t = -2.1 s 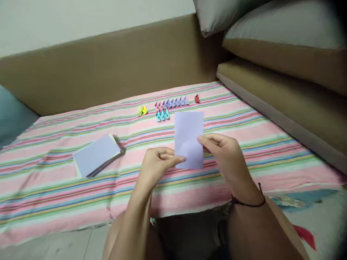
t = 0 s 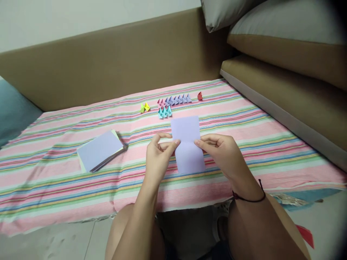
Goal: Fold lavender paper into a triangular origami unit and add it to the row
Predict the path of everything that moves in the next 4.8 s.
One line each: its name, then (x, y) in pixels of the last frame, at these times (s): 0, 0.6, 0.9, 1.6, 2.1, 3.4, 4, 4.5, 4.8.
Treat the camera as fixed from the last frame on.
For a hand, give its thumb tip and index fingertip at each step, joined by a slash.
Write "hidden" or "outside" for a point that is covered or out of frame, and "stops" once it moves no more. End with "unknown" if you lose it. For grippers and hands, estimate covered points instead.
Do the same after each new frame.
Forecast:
lavender paper sheet: (188, 144) (191, 143) (188, 148) (186, 159) stops
left hand: (180, 140)/(175, 138) (186, 152)/(183, 137) (185, 151)/(184, 144) (186, 170)/(192, 159) (190, 177)/(194, 161) (177, 156)/(186, 153) (181, 172)/(187, 154) (184, 184)/(187, 153) (181, 167)/(187, 156)
right hand: (194, 142)/(196, 145) (197, 140)/(198, 144) (192, 144)/(194, 148) (191, 156)/(192, 158) stops

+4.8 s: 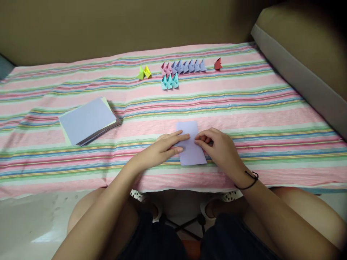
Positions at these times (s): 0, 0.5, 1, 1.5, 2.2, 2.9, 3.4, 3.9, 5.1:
lavender paper sheet: (190, 143) (190, 144) (190, 143) (190, 143) (189, 144) (196, 126) (192, 155) (193, 155) (190, 152)
left hand: (183, 150)/(192, 138) (185, 165)/(190, 142) (182, 154)/(181, 145) (182, 154)/(178, 134) (184, 157)/(174, 122) (173, 130)/(168, 114) (192, 159)/(198, 143) (200, 173)/(195, 139) (191, 190)/(190, 171)
right hand: (197, 141)/(195, 141) (197, 141)/(195, 142) (197, 141)/(195, 142) (196, 141)/(195, 142) (196, 140)/(198, 137) (221, 138)/(213, 138) (209, 153)/(200, 153) (203, 162)/(194, 150) (189, 165)/(178, 156)

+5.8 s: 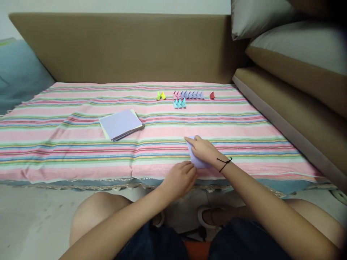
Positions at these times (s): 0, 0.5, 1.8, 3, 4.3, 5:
lavender paper sheet: (197, 152) (197, 152) (198, 151) (198, 143) (202, 145) (192, 144)
left hand: (196, 176)/(197, 171) (179, 145)/(188, 135) (196, 167)/(192, 141) (193, 137)/(189, 134) (198, 148)/(199, 146) (190, 140)/(192, 141)
right hand: (194, 145)/(185, 137) (195, 147)/(185, 139) (207, 150)/(205, 152) (203, 140)/(201, 146) (206, 146)/(205, 145) (225, 136)/(221, 135)

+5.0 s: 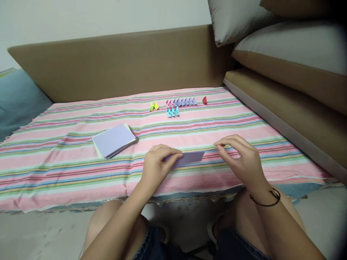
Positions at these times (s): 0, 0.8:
right hand: (218, 148)/(214, 147) (209, 153)/(206, 155)

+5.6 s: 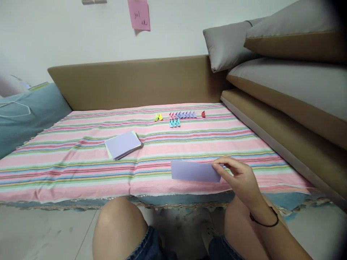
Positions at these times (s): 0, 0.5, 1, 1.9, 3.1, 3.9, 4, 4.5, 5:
lavender paper sheet: (195, 171) (197, 167) (192, 167) (187, 160) (179, 158) (188, 158) (184, 158) (184, 154) (186, 155)
right hand: (215, 165)/(213, 167) (213, 165)/(210, 167) (206, 166)/(206, 169) (196, 149)/(195, 153) (201, 146)/(200, 149) (184, 158)/(191, 163) (185, 156)/(190, 162) (193, 151)/(190, 150) (186, 155)/(185, 152)

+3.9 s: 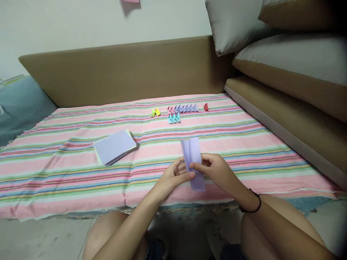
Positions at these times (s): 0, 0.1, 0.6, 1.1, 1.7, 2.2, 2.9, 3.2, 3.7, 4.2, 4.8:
lavender paper sheet: (194, 164) (189, 164) (188, 159) (191, 160) (191, 169) (184, 167) (194, 161) (194, 149) (192, 161) (193, 163) (188, 160)
left hand: (196, 172)/(196, 158) (193, 170)/(194, 160) (177, 154)/(182, 153) (179, 154)/(185, 159) (188, 167)/(189, 166) (180, 162)/(182, 163) (170, 156)/(173, 158) (173, 152)/(182, 152) (187, 161)/(190, 163) (183, 159)/(187, 157) (182, 158)/(178, 163)
right hand: (189, 164)/(197, 170) (190, 162)/(196, 167) (200, 156)/(195, 153) (191, 161)/(189, 156) (190, 163)/(190, 166) (204, 155)/(202, 154) (209, 153)/(206, 157) (208, 150)/(205, 150) (199, 156)/(199, 160) (198, 156)/(196, 158) (196, 158)/(196, 148)

